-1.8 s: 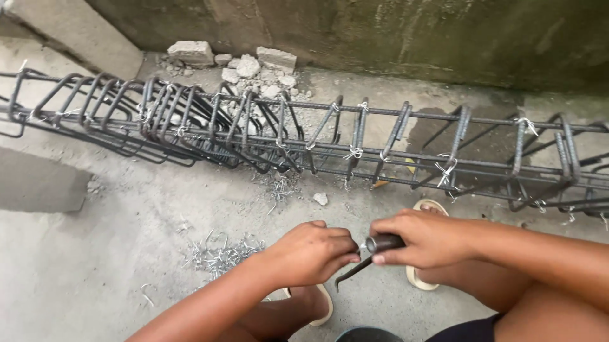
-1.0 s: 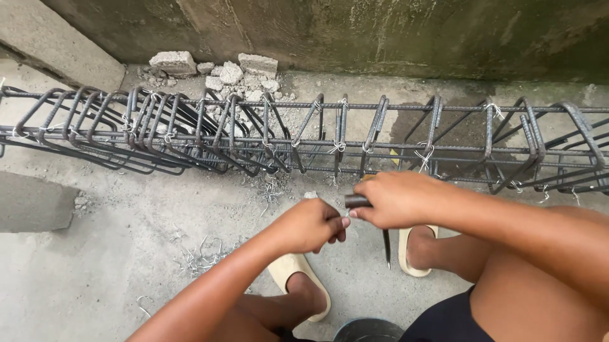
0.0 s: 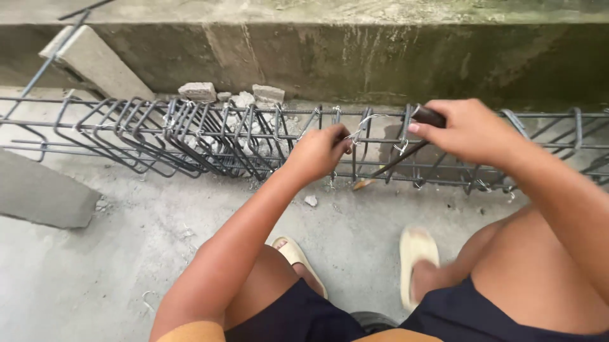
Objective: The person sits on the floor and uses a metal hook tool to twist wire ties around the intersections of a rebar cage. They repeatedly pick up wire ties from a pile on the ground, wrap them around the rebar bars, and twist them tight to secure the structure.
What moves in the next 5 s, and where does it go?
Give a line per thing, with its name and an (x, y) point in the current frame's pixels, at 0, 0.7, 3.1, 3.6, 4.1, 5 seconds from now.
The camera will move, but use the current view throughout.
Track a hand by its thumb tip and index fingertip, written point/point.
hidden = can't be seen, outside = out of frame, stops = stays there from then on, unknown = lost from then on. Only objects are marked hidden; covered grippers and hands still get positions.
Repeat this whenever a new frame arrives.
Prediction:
metal hook tool with T-handle: (404, 152) (392, 181) hidden hidden (403, 185) (385, 156)
twisted silver wire tie: (360, 129) (333, 193) hidden hidden hidden hidden
bent silver wire tie: hidden hidden hidden (248, 247) (209, 212) (363, 104)
left hand: (348, 143)/(345, 144) (314, 182)/(312, 187) (259, 260)/(259, 257) (255, 255)/(255, 254) (206, 208)/(208, 205) (354, 101)/(364, 120)
right hand: (415, 129)/(426, 129) (401, 188)/(404, 186) unknown

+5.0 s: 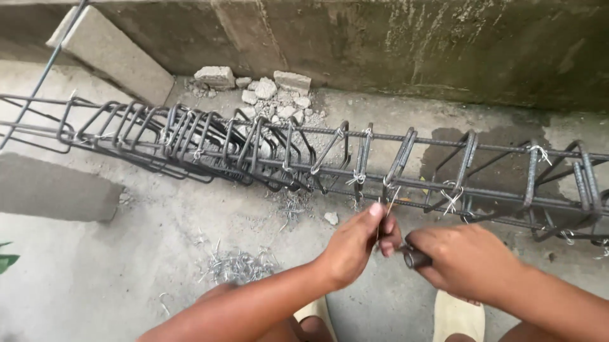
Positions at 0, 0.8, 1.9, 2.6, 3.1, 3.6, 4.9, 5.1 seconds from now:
metal hook tool with T-handle: (415, 257) outside (409, 323) (419, 286) (428, 268) (417, 269) (436, 219) (421, 214)
bent silver wire tie: (388, 209) (408, 311) (406, 282) (379, 266) (238, 159) (242, 135) (257, 130) hidden
left hand: (374, 204)/(387, 232) (399, 311)/(387, 337) (395, 284)/(388, 316) (374, 254)/(370, 260) (237, 163)/(239, 164) (243, 154)/(245, 149) (260, 139)/(244, 140) (248, 141)/(247, 143)
right hand: (424, 262)/(427, 253) outside (412, 321)/(419, 322) (418, 297)/(405, 258) (425, 270)/(417, 232) (415, 278)/(407, 241) (472, 240)/(466, 199) (446, 200)/(433, 190)

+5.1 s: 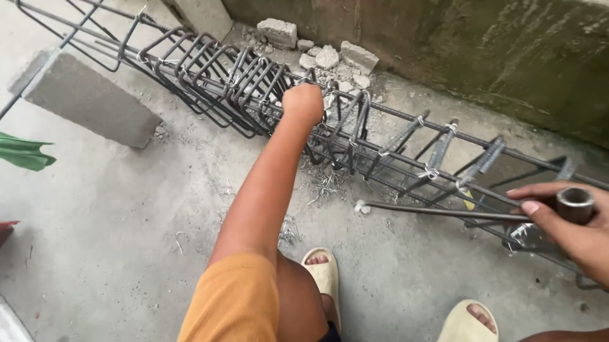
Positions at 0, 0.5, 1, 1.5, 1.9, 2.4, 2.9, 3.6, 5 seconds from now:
metal hook tool with T-handle: (495, 217) (466, 146) (416, 143) (409, 150) (410, 145) (424, 142) (411, 134) (415, 124) (473, 124)
rectangular rebar stirrup: (350, 119) (350, 119) (347, 128) (344, 127) (346, 128) (347, 128) (344, 129) (343, 129) (349, 130)
left hand: (312, 102)/(310, 104) (313, 100)/(307, 95) (352, 115)/(343, 114) (353, 119)/(344, 116) (353, 117)/(346, 113) (350, 118)/(342, 116) (352, 121)/(334, 123) (374, 122)/(353, 122) (347, 115)/(343, 112)
right hand: (532, 209)/(518, 195) (508, 143)/(504, 134) (433, 169)/(422, 151) (437, 189)/(426, 176) (437, 178)/(426, 167) (452, 176)/(445, 170) (445, 169)/(448, 168) (457, 158)/(444, 155) (523, 131)/(500, 121)

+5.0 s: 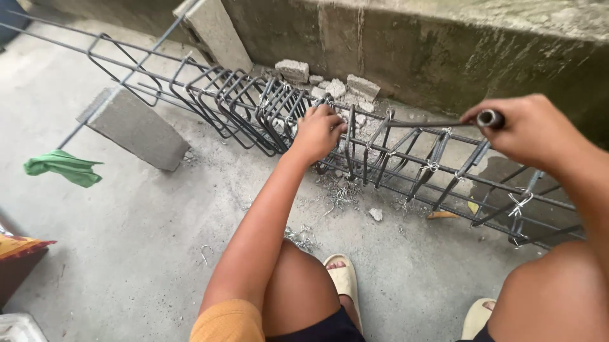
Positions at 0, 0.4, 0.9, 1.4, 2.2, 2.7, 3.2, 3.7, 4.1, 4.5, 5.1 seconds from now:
metal hook tool with T-handle: (447, 123) (473, 167) (401, 120) (372, 118) (393, 121) (394, 123) (402, 120) (405, 117) (428, 114) (438, 124) (452, 131)
rectangular rebar stirrup: (349, 138) (349, 138) (346, 141) (348, 138) (342, 135) (346, 133) (347, 135) (350, 125) stops
left hand: (345, 126)/(341, 124) (324, 131)/(320, 130) (340, 168)/(342, 167) (344, 162)/(340, 166) (346, 158)/(342, 165) (343, 158)/(340, 164) (344, 159)/(340, 164) (333, 133)/(330, 139) (333, 100)/(334, 101) (334, 106)/(340, 107) (356, 99)/(353, 99)
right hand: (486, 124)/(467, 119) (529, 189)/(499, 170) (425, 126)/(416, 129) (398, 134)/(388, 131) (425, 137)/(407, 131) (427, 138)/(408, 133) (435, 136)/(416, 127) (435, 132)/(420, 126) (463, 136)/(447, 125) (487, 143)/(470, 131) (493, 125)/(482, 124)

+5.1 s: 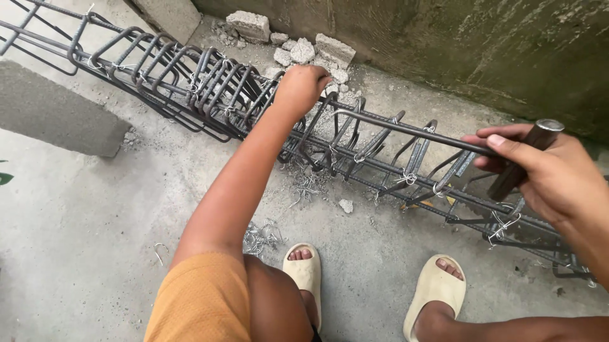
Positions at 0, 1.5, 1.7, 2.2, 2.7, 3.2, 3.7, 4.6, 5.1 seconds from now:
metal hook tool with T-handle: (447, 142) (406, 171) (397, 166) (377, 159) (383, 125) (412, 86) (418, 39) (314, 38) (254, 57)
bent silver wire tie: hidden (343, 85) (344, 86) (347, 78) (343, 75) (347, 81) (354, 78) hidden hidden
left hand: (328, 79)/(325, 78) (341, 61)/(341, 79) (341, 60)/(342, 75) (343, 62)/(345, 69) (335, 66)/(336, 70) (344, 67)/(341, 71) (353, 76)/(346, 74) (351, 86)/(353, 81) (395, 171)/(402, 160)
right hand: (501, 142)/(487, 135) (433, 198)/(408, 188) (422, 199)/(399, 183) (392, 180)/(378, 165) (407, 139)/(386, 130) (436, 94)/(435, 87) (449, 24)/(464, 15) (276, 0)/outside (238, 51)/(254, 66)

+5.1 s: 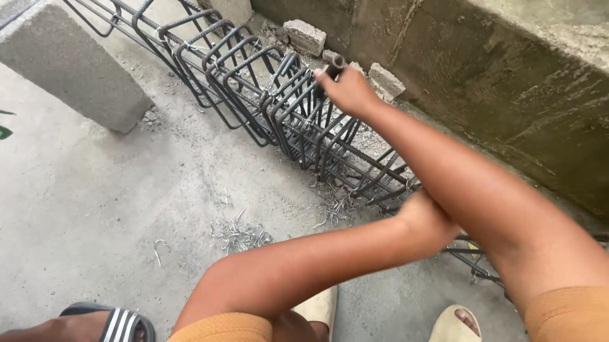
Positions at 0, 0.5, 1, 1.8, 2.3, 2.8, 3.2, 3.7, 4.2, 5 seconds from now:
metal hook tool with T-handle: (331, 81) (339, 66) (319, 160) (447, 187) (502, 171) (493, 120) (472, 122) (490, 129) (448, 181) (483, 195)
bent silver wire tie: hidden hidden hidden (422, 133) (429, 130) (412, 121) (402, 124) (410, 129) (440, 148) (431, 131)
rectangular rebar stirrup: (385, 158) (385, 158) (385, 158) (385, 158) (396, 157) (393, 149) (392, 148) (393, 154) (396, 158) (388, 146)
left hand: (448, 221)/(453, 212) (428, 264)/(423, 258) (433, 319)/(425, 307) (432, 310)/(417, 293) (385, 169)/(356, 179) (385, 168)/(363, 179) (383, 169)/(363, 180) (386, 176)/(362, 185) (391, 182)/(373, 191) (383, 161)/(361, 174)
right hand: (319, 72)/(326, 89) (324, 58)/(334, 65) (308, 167)/(320, 169) (458, 227)/(451, 195) (530, 199)/(527, 177) (545, 130)/(534, 117) (508, 128)/(496, 117) (520, 135)/(518, 128) (445, 224)/(457, 237) (482, 240)/(488, 253)

